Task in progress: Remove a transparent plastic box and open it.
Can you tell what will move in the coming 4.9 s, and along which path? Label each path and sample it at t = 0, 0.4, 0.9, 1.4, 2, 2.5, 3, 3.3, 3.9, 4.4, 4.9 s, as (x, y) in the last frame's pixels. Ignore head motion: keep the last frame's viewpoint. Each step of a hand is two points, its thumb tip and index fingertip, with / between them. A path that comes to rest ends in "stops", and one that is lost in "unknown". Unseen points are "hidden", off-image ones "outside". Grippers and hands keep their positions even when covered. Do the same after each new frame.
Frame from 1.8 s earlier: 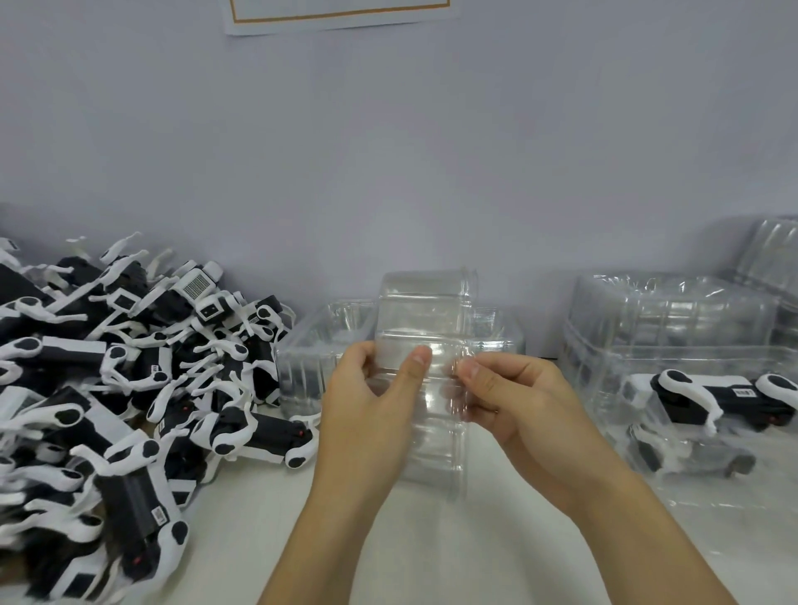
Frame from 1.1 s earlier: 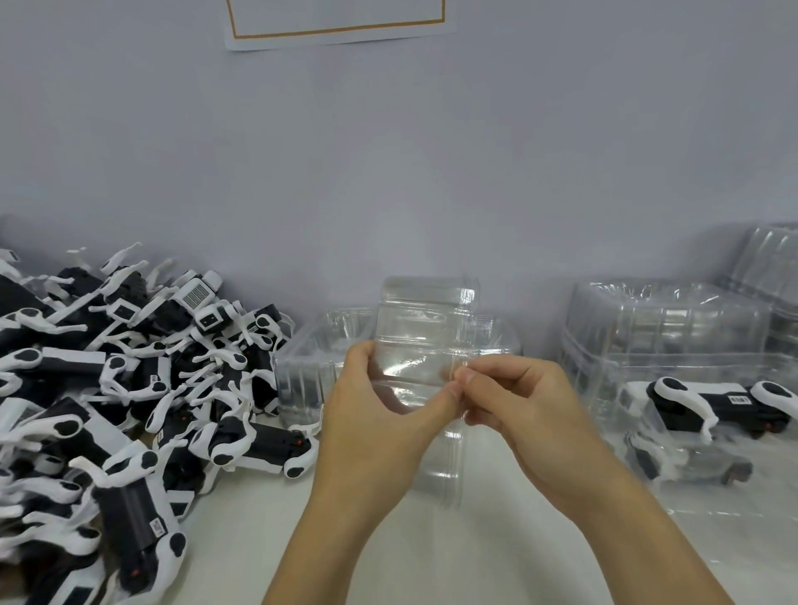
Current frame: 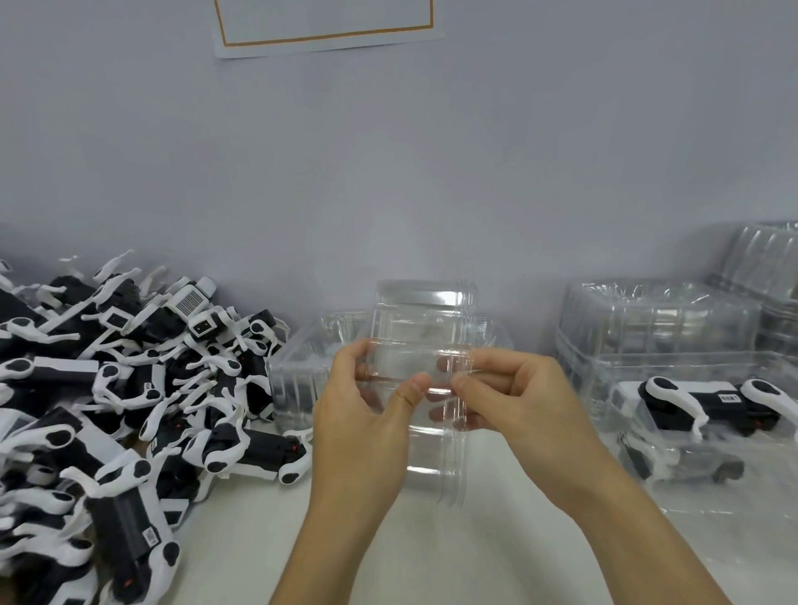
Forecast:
stack of nested clear plastic boxes: (421, 383) (422, 379) (422, 377) (419, 380) (441, 378) (528, 309) (461, 300) (459, 304) (466, 311) stops
single clear plastic box: hidden hidden hidden hidden (365, 371) (317, 384) (296, 346) (306, 346) (340, 350) (417, 418) (441, 423)
left hand: (427, 371)/(389, 336) (417, 363)/(387, 343) (409, 363)/(382, 339) (461, 391)/(378, 310) (369, 369)/(372, 382) (229, 385)/(228, 396) (239, 398)/(243, 390) (249, 394)/(260, 388) (290, 404)/(294, 400) (420, 464)/(419, 452) (413, 464)/(426, 465)
right hand: (453, 380)/(434, 368) (451, 374)/(435, 363) (458, 377)/(436, 365) (453, 369)/(437, 366) (470, 352)/(455, 352) (576, 310)/(563, 295) (469, 330)/(472, 309) (474, 333)/(464, 354) (454, 354)/(440, 362) (475, 372)/(459, 349) (494, 389)/(488, 360)

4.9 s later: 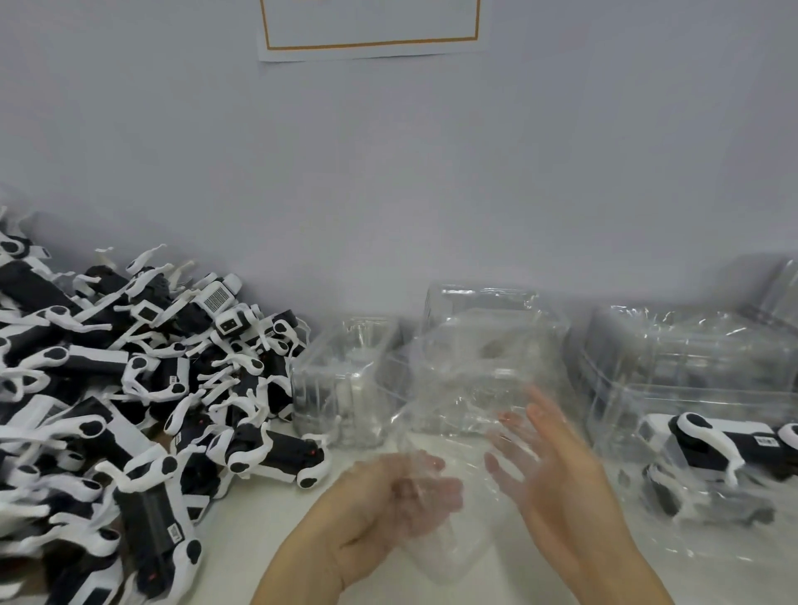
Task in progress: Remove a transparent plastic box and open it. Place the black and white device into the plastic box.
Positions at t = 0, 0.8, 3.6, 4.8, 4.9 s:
single clear plastic box: (464, 443) (435, 453) (435, 491) stops
black and white robot dog toy: (278, 452) (278, 452) (433, 419) (428, 405) (432, 404)
left hand: (434, 482)/(447, 484) (357, 397)/(347, 394) (399, 421)/(397, 368) (396, 402)/(378, 358) (390, 409)/(373, 355)
right hand: (523, 415)/(515, 382) (506, 436)/(524, 409) (447, 453)/(454, 406) (410, 414)/(404, 376) (417, 419)/(413, 377)

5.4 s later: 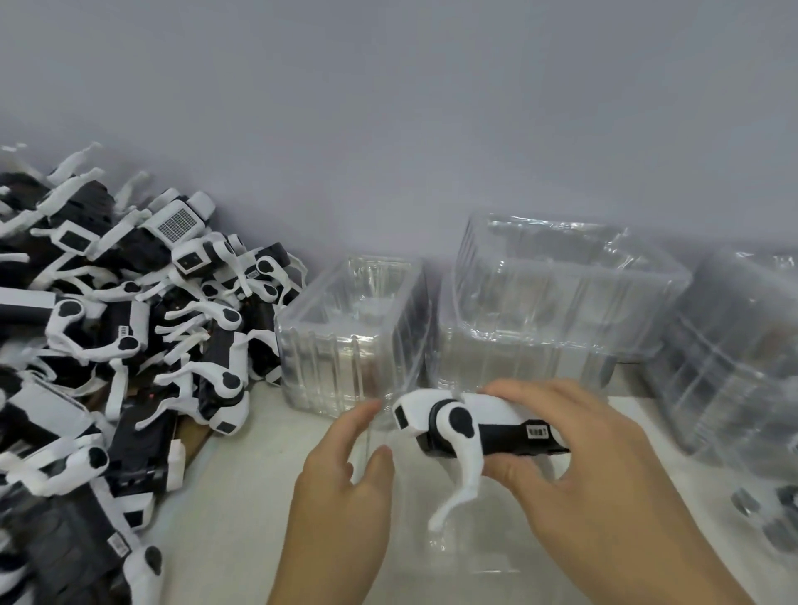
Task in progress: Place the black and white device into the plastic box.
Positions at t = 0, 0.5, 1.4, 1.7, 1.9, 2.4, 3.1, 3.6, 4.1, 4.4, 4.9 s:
single clear plastic box: (474, 505) (470, 510) (470, 511) (466, 513) (463, 512) (462, 513) (457, 516) (451, 521) (453, 529) (454, 528) (460, 515)
black and white robot dog toy: (484, 430) (473, 462) (466, 463) (461, 467) (459, 469) (457, 476) (452, 485) (443, 493) (446, 487) (454, 487) (457, 479)
left hand: (383, 444)/(394, 393) (383, 460)/(400, 410) (385, 405)/(395, 408) (378, 410)/(389, 423) (380, 415)/(388, 421) (385, 433)/(396, 423) (393, 462)/(395, 425) (393, 474)/(388, 426) (399, 434)/(394, 414) (427, 436)/(389, 412) (406, 437)/(378, 415)
right hand: (460, 475)/(465, 403) (461, 479)/(450, 422) (447, 488)/(445, 445) (447, 488)/(446, 452) (446, 487)/(440, 449) (437, 491)/(434, 449) (443, 492)/(442, 463) (394, 513)/(407, 480) (393, 489)/(402, 467) (429, 474)/(421, 469) (509, 463)/(504, 451)

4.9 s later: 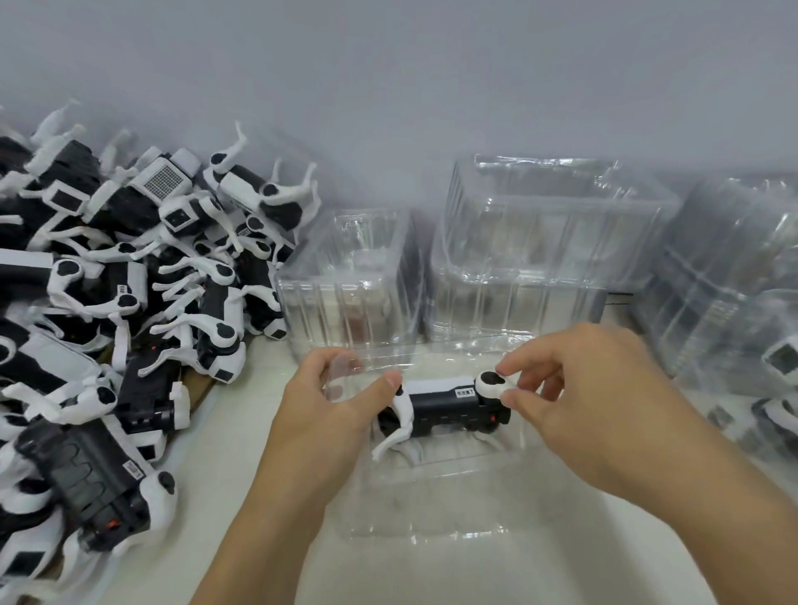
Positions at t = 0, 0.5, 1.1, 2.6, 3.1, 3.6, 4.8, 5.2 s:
black and white robot dog toy: (443, 405) (440, 398) (427, 404) (451, 406) (446, 405) stops
left hand: (394, 369)/(368, 352) (392, 364)/(363, 353) (351, 339)/(374, 354) (381, 368)/(378, 351) (377, 372)/(378, 351) (366, 373)/(372, 354) (440, 391)/(448, 385) (503, 521)/(468, 370)
right hand: (493, 390)/(487, 377) (493, 382)/(479, 378) (383, 394)/(369, 353) (480, 371)/(449, 372) (491, 405)/(453, 413) (503, 392)/(440, 420) (488, 381)/(516, 344) (489, 372)/(512, 353)

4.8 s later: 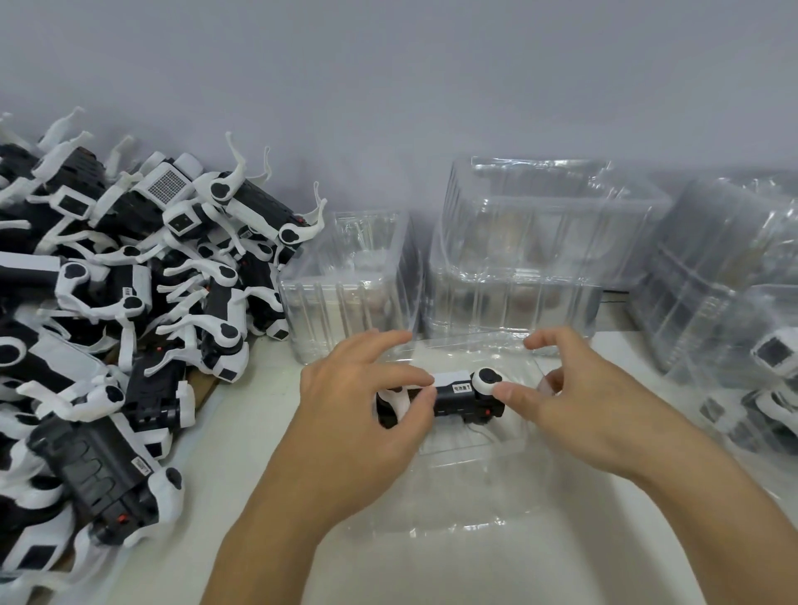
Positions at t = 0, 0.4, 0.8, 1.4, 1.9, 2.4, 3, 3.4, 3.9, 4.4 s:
single clear plastic box: (451, 430) (451, 429) (460, 375) (329, 278) (340, 279) (383, 299) (406, 314) (460, 349) (484, 310) (471, 310)
black and white robot dog toy: (444, 398) (444, 400) (429, 357) (352, 272) (364, 274) (416, 300) (425, 308) (437, 327) (455, 298) (456, 283)
left hand: (439, 387)/(447, 380) (500, 509)/(466, 365) (457, 442)/(434, 333) (260, 281)/(346, 290) (261, 290)/(352, 304) (334, 286)/(410, 291) (376, 304)/(417, 300) (477, 419)/(438, 307) (532, 478)/(473, 259) (393, 295)/(418, 318)
right hand: (486, 377)/(514, 341) (487, 367)/(510, 349) (580, 293)/(553, 295) (402, 335)/(400, 310) (404, 350)/(410, 327) (472, 283)/(473, 222) (487, 274)/(478, 245) (614, 226)/(557, 288) (527, 251)/(576, 185) (560, 228)/(606, 158)

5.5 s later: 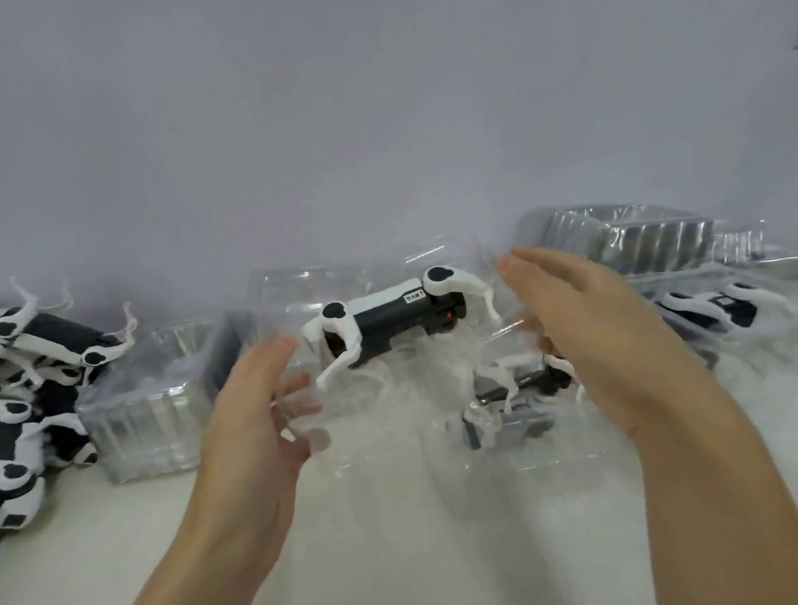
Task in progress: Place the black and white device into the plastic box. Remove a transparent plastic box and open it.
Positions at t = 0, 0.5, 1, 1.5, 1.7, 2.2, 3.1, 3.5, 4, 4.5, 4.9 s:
stack of nested clear plastic boxes: (318, 312) (318, 312) (318, 312) (318, 312) (318, 312) (318, 312) (329, 311) (320, 308) (304, 245) (241, 315) (227, 349)
single clear plastic box: (399, 349) (521, 341) (527, 342) (525, 345) (526, 344) (525, 332) stops
black and white robot dog toy: (393, 317) (504, 312) (510, 318) (508, 321) (509, 316) (507, 313) (510, 318) (513, 316) (522, 309) stops
left hand: (300, 337)/(304, 344) (431, 306)/(448, 318) (447, 301)/(451, 305) (529, 411)/(450, 303) (519, 406)/(440, 305) (509, 396)/(450, 326) (321, 337)/(313, 294) (300, 325)/(297, 298) (287, 285)/(274, 264) (249, 365)/(231, 352) (238, 381)/(220, 364)
right hand: (503, 251)/(500, 244) (612, 276)/(587, 288) (572, 284)/(570, 249) (549, 327)/(504, 280) (551, 320)/(509, 272) (537, 301)/(497, 288) (492, 300)/(476, 286) (495, 288)/(472, 286) (465, 254)/(461, 204) (296, 329)/(278, 325) (269, 359)/(249, 360)

